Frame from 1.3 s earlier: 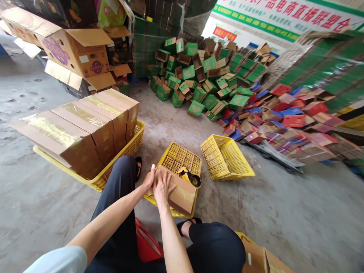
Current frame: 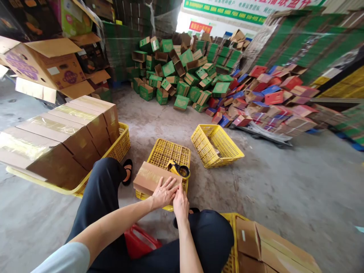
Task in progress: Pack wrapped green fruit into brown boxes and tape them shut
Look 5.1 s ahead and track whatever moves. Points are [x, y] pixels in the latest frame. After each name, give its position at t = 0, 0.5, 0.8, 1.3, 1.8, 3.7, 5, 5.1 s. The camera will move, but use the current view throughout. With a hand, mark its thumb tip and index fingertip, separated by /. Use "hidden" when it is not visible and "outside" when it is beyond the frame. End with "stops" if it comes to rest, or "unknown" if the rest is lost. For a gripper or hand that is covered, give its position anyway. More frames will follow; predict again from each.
small taped brown cardboard box: [156, 181] [157, 182] [161, 183] [162, 183] [161, 182] [177, 190] [165, 184] [165, 185]
left hand: [175, 195]/[180, 185] [174, 189]/[177, 180] [155, 183]/[158, 174] [150, 182]/[152, 173] [153, 181]/[152, 170] [155, 181]/[159, 182] [160, 184]/[164, 173] [160, 186]/[164, 174]
right hand: [178, 191]/[180, 183] [179, 189]/[182, 182] [179, 189]/[183, 182] [179, 189]/[182, 182] [177, 188]/[180, 181] [176, 194]/[189, 180] [164, 185]/[164, 173] [164, 184]/[164, 172]

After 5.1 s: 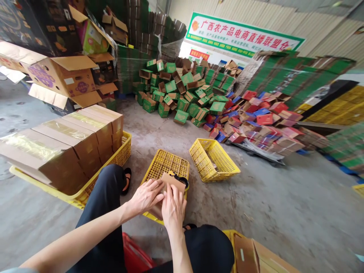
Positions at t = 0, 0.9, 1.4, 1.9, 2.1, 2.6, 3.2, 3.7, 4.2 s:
left hand: [163, 195]/[167, 183] [167, 215]/[171, 195] [167, 212]/[171, 197] [168, 214]/[176, 200] [169, 216]/[175, 201] [168, 213]/[175, 199] [163, 200]/[166, 185] [164, 196]/[165, 178] [168, 179]/[165, 169]
right hand: [166, 193]/[166, 181] [168, 214]/[174, 200] [169, 212]/[178, 198] [171, 216]/[181, 203] [172, 217]/[180, 204] [177, 206]/[177, 196] [177, 202]/[181, 192] [182, 194]/[188, 188] [184, 187]/[183, 183]

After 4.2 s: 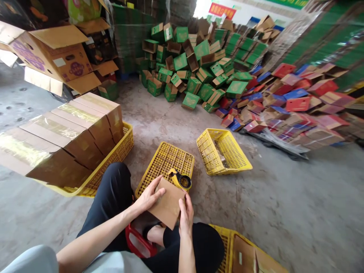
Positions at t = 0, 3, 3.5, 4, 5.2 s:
small taped brown cardboard box: [167, 203] [161, 198] [162, 201] [161, 202] [160, 203]
left hand: [164, 188]/[163, 174] [135, 180]/[138, 177] [147, 205]/[145, 188] [150, 204]/[157, 193] [144, 214]/[145, 196]

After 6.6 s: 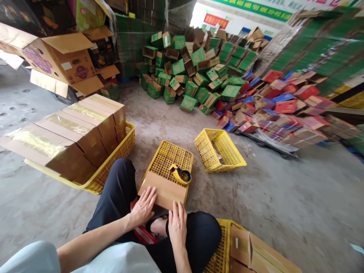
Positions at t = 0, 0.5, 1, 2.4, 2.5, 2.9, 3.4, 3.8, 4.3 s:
left hand: [151, 211]/[157, 194] [144, 204]/[152, 188] [144, 200]/[150, 188] [157, 202]/[156, 185] [158, 202]/[157, 185] [159, 199]/[161, 187] [152, 192]/[150, 178] [146, 189]/[150, 180] [146, 191]/[149, 179]
right hand: [170, 212]/[174, 202] [166, 211]/[173, 202] [149, 198]/[150, 187] [172, 201]/[179, 193] [167, 202]/[172, 193] [164, 199]/[166, 190] [168, 197]/[175, 191] [151, 190]/[152, 180] [164, 208]/[169, 197]

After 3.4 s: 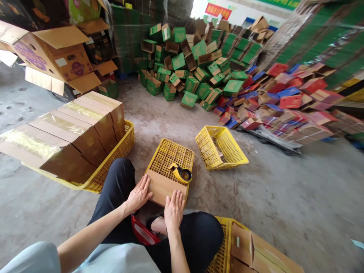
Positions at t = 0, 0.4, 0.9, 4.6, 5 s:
right hand: [168, 197]/[175, 191] [150, 191]/[151, 180] [164, 208]/[169, 197] [176, 205]/[181, 197] [163, 202]/[164, 191]

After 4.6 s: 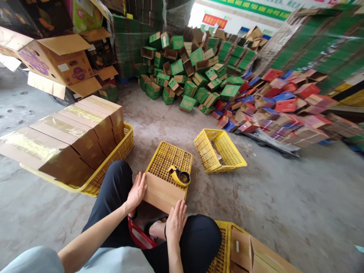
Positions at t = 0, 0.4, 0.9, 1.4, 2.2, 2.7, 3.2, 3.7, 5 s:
right hand: [174, 207]/[179, 200] [161, 204]/[162, 193] [171, 207]/[175, 198] [177, 206]/[180, 204] [153, 204]/[162, 189] [146, 198]/[146, 185] [143, 198]/[146, 183] [167, 198]/[177, 188] [167, 196]/[178, 180]

